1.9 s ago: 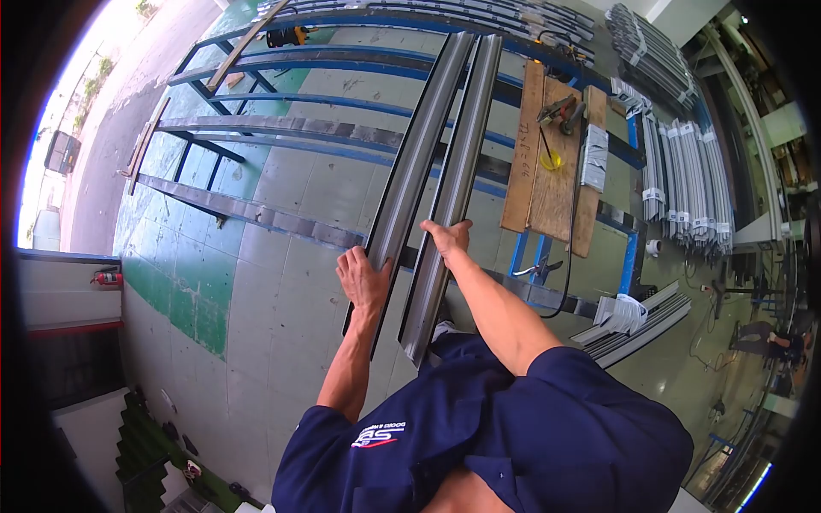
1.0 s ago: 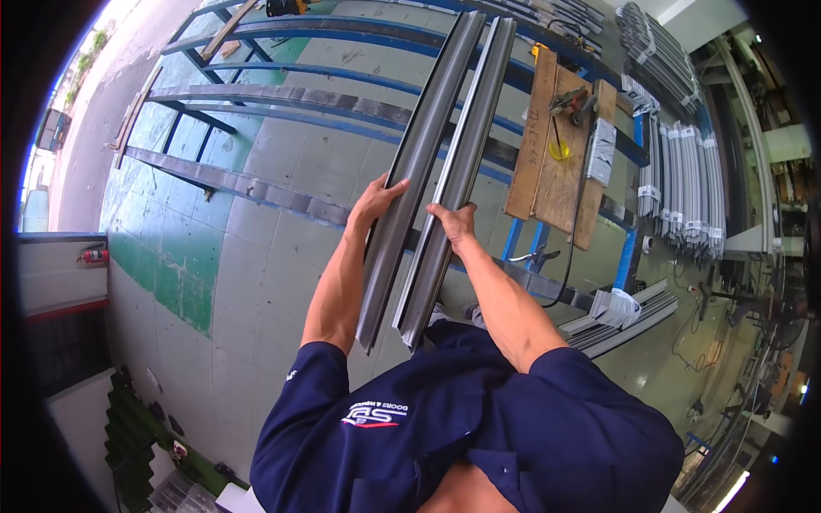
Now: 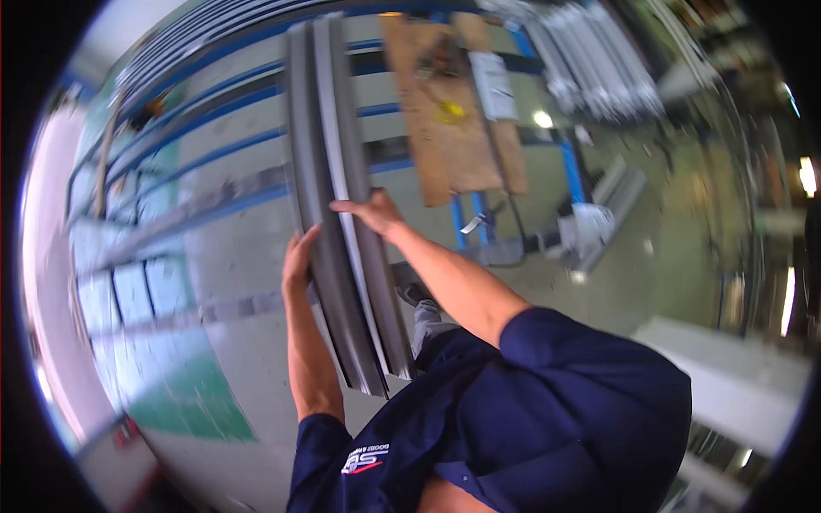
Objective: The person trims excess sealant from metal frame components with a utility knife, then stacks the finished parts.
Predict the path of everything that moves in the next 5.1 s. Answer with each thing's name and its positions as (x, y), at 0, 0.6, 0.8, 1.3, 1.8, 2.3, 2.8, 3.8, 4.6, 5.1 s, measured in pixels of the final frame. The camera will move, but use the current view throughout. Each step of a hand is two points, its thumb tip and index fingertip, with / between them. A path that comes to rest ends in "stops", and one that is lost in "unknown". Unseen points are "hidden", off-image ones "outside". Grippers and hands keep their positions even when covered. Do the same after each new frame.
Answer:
grey metal frame profile with black seal: (317, 212) (314, 203) (316, 203) (310, 205) (318, 215) (319, 209) (302, 201) (705, 174) (701, 129) (695, 134)
grey metal frame profile with black seal: (355, 205) (357, 185) (357, 187) (358, 190) (406, 165) (627, 195) (696, 326) (712, 326) (710, 293) (688, 207)
left hand: (315, 226)/(318, 226) (313, 221)/(326, 222) (313, 221)/(326, 223) (310, 223)/(318, 222) (313, 220)/(318, 221) (305, 186)/(313, 193) (299, 185)/(311, 186) (716, 193)/(694, 187) (703, 127)/(696, 128) (693, 119)/(685, 118)
right hand: (336, 207)/(349, 203) (336, 182)/(365, 177) (337, 187)/(364, 179) (342, 198)/(352, 193) (406, 148)/(398, 148) (663, 182)/(638, 161) (727, 321)/(721, 307) (728, 330)/(720, 328) (730, 302)/(719, 318) (701, 218)/(695, 227)

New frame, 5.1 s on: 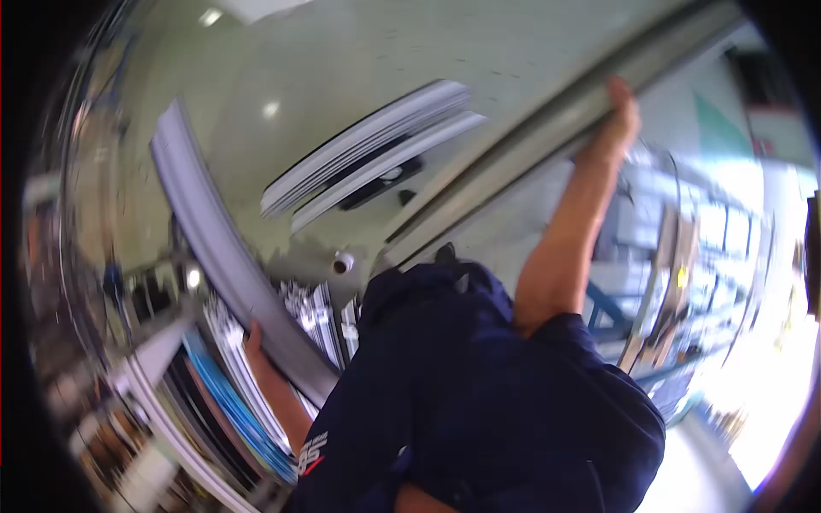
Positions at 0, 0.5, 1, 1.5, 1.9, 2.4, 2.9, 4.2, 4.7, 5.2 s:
grey metal frame profile with black seal: (237, 282) (276, 302) (254, 250) (243, 106) (531, 112) (620, 337) (626, 328) (642, 279) stops
grey metal frame profile with black seal: (584, 109) (648, 385) (599, 485) outside outside outside outside (609, 476) (649, 439) (356, 258)
left hand: (252, 320)/(262, 315) (270, 336)/(274, 322) (246, 265)/(253, 248) (199, 95)/(247, 67) (641, 158)/(602, 87) (644, 354)/(642, 341) (642, 331)/(634, 317) (596, 435)/(608, 414) (578, 445)/(597, 433) (317, 359)/(290, 285)
right hand: (614, 83)/(601, 73) (664, 393)/(674, 369) (597, 492)/(612, 480) outside outside outside outside (597, 486)/(614, 468) (623, 458)/(648, 435) (348, 339)/(385, 228)

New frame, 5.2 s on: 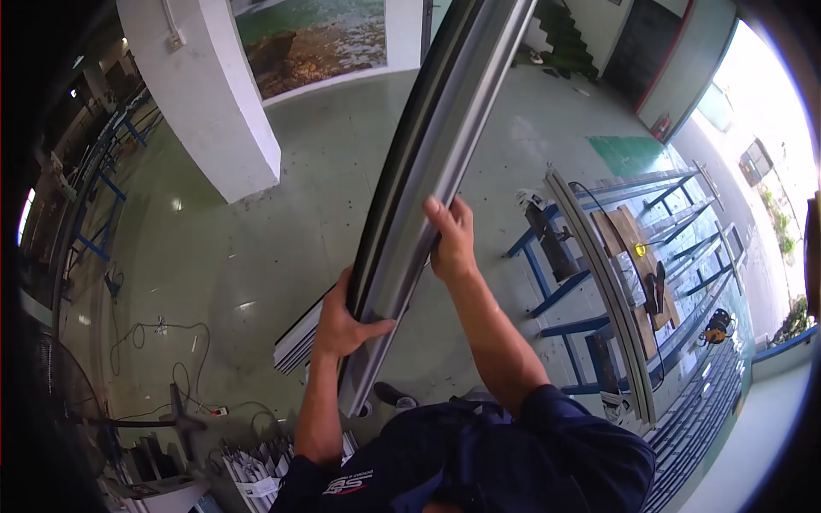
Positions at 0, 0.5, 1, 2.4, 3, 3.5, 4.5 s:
grey metal frame profile with black seal: (417, 192) (372, 297) (385, 312) (382, 296) stops
light grey metal frame profile: (502, 355) (502, 355) (502, 355) (387, 302) stops
left hand: (393, 323)/(369, 266) (341, 391)/(322, 366) (353, 352)/(346, 353) (353, 320)/(351, 318) (351, 322)/(346, 319) (357, 340)/(349, 317) (359, 337)/(348, 318)
right hand: (426, 200)/(423, 188) (367, 296)/(370, 301) (391, 304)/(386, 309) (396, 288)/(399, 295) (393, 290)/(399, 297) (392, 287)/(397, 294) (398, 287)/(396, 296)

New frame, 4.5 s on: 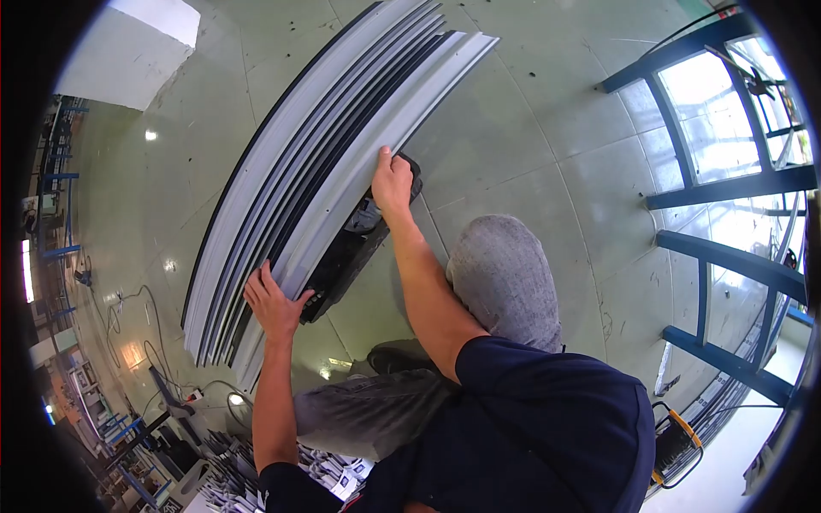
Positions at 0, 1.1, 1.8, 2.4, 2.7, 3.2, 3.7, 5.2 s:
grey metal frame profile with black seal: (344, 186) (339, 193) (342, 193) (340, 193) (335, 193) (335, 174) (330, 181) (312, 220)
light grey metal frame profile: (357, 196) (351, 209) (353, 214) (350, 214) (345, 220) (359, 181) (344, 205) (325, 239)
left hand: (306, 293)/(265, 261) (302, 295)/(267, 256) (304, 296)/(269, 257) (307, 295)/(269, 250) (300, 299)/(267, 249) (286, 296)/(252, 250) (287, 289)/(256, 242) (294, 287)/(259, 245)
right hand: (385, 147)/(382, 171) (369, 165)/(358, 179) (369, 167)/(367, 188) (359, 174)/(373, 197) (346, 192)/(366, 194) (335, 191)/(352, 189) (339, 186)/(354, 185) (348, 191)/(365, 171)

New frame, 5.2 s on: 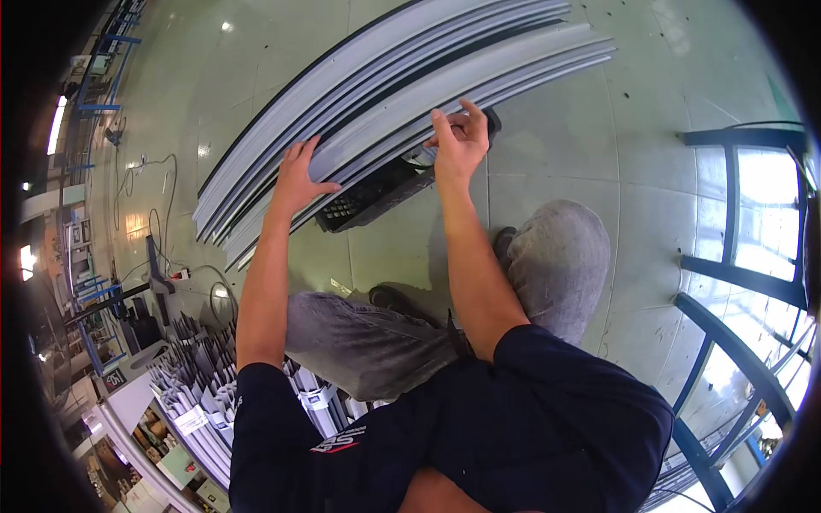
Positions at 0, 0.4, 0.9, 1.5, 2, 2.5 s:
grey metal frame profile with black seal: (385, 128) (375, 134) (340, 142) stops
light grey metal frame profile: (391, 150) (381, 154) (346, 157) hidden hidden hidden
left hand: (335, 189)/(316, 136) (334, 188)/(316, 137) (329, 137)/(336, 111) (327, 178)/(350, 134) (322, 181)/(343, 140) (300, 150)/(324, 146)
right hand: (437, 113)/(458, 103) (407, 109)/(425, 75) (359, 145)/(353, 70) (335, 213)/(301, 102) (333, 225)/(302, 114) (330, 226)/(287, 138)

